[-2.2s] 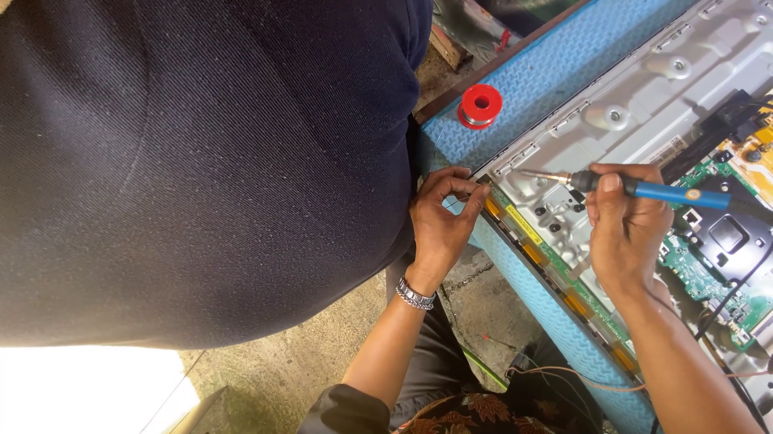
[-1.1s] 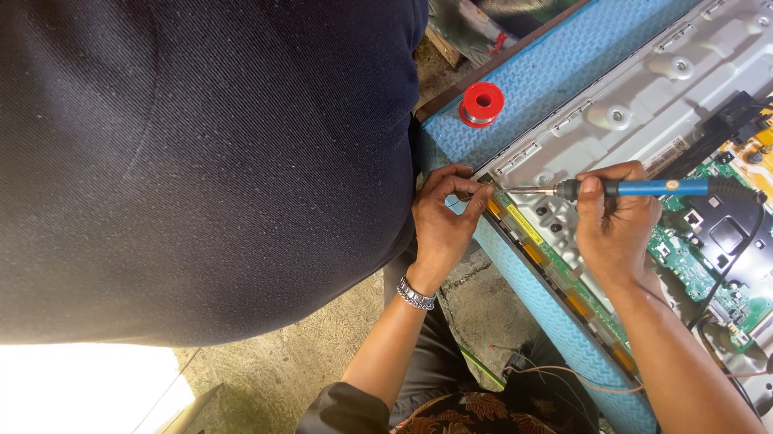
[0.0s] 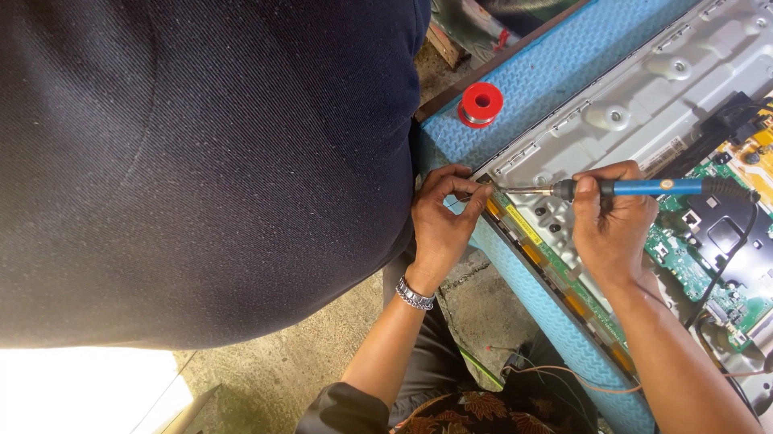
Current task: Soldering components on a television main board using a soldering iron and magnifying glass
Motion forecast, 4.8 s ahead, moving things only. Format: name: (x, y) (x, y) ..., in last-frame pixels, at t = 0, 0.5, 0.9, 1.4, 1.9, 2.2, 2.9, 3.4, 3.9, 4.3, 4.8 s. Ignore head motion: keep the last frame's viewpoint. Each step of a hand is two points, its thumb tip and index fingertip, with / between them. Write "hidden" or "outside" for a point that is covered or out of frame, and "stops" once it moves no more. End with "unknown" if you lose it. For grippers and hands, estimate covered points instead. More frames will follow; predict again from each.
blue soldering iron: (606, 188) (608, 189) (605, 187) (604, 185) (603, 185) (606, 184) (571, 367) (616, 204) (615, 202) (642, 287) (668, 271)
left hand: (488, 191)/(480, 191) (488, 191)/(480, 191) (488, 191)/(481, 189) (487, 189)/(480, 188) (482, 188)/(476, 188) (482, 188)/(475, 188) (478, 189)/(472, 190) (488, 195)/(480, 196) (490, 195)/(483, 195) (474, 195)/(471, 194) (473, 196)/(471, 193)
right hand: (585, 171)/(584, 180) (588, 174)/(589, 182) (585, 175)/(585, 181) (582, 173)/(583, 180) (581, 172)/(583, 180) (586, 170)/(584, 178) (522, 348)/(528, 332) (600, 183)/(598, 201) (601, 185)/(597, 199) (641, 276)/(632, 266) (657, 252)/(635, 252)

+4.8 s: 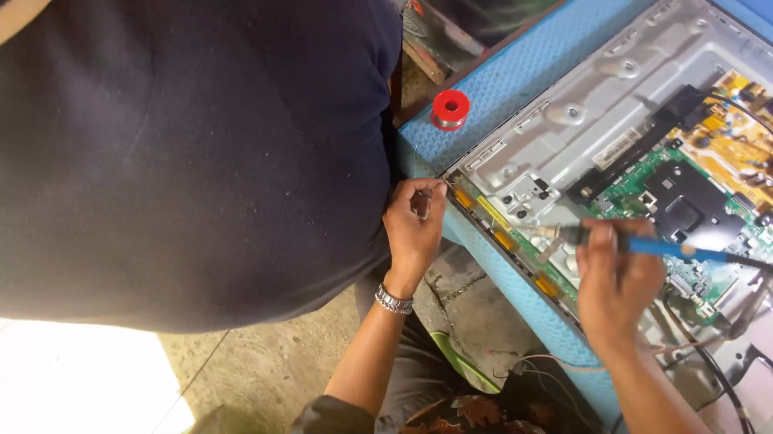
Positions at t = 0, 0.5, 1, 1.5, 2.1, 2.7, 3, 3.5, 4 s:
blue soldering iron: (618, 241) (568, 166) (561, 165) (559, 166) (561, 167) (561, 167) (566, 165) (558, 154) (555, 154)
right hand: (606, 224)/(590, 227) (556, 157)/(545, 167) (548, 155)/(538, 168) (544, 155)/(537, 169) (544, 156)/(537, 169) (546, 157)/(541, 171) (554, 154)/(545, 169) (544, 147)/(535, 164) (539, 149)/(532, 164)

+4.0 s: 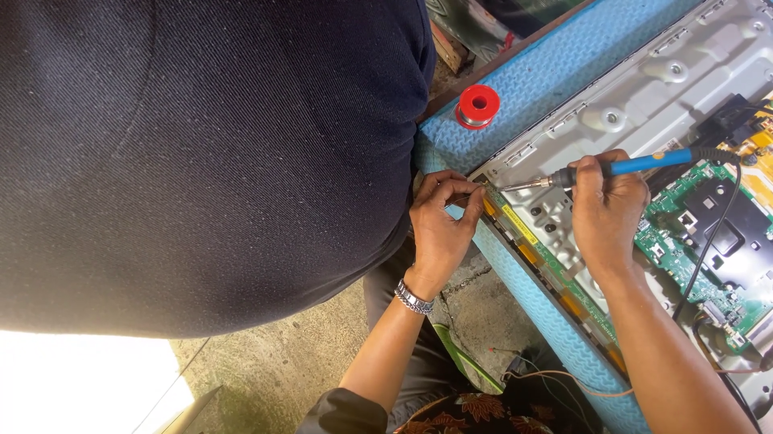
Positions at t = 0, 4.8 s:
left hand: (480, 192)/(479, 190) (512, 406)/(513, 383)
right hand: (584, 161)/(574, 177) outside

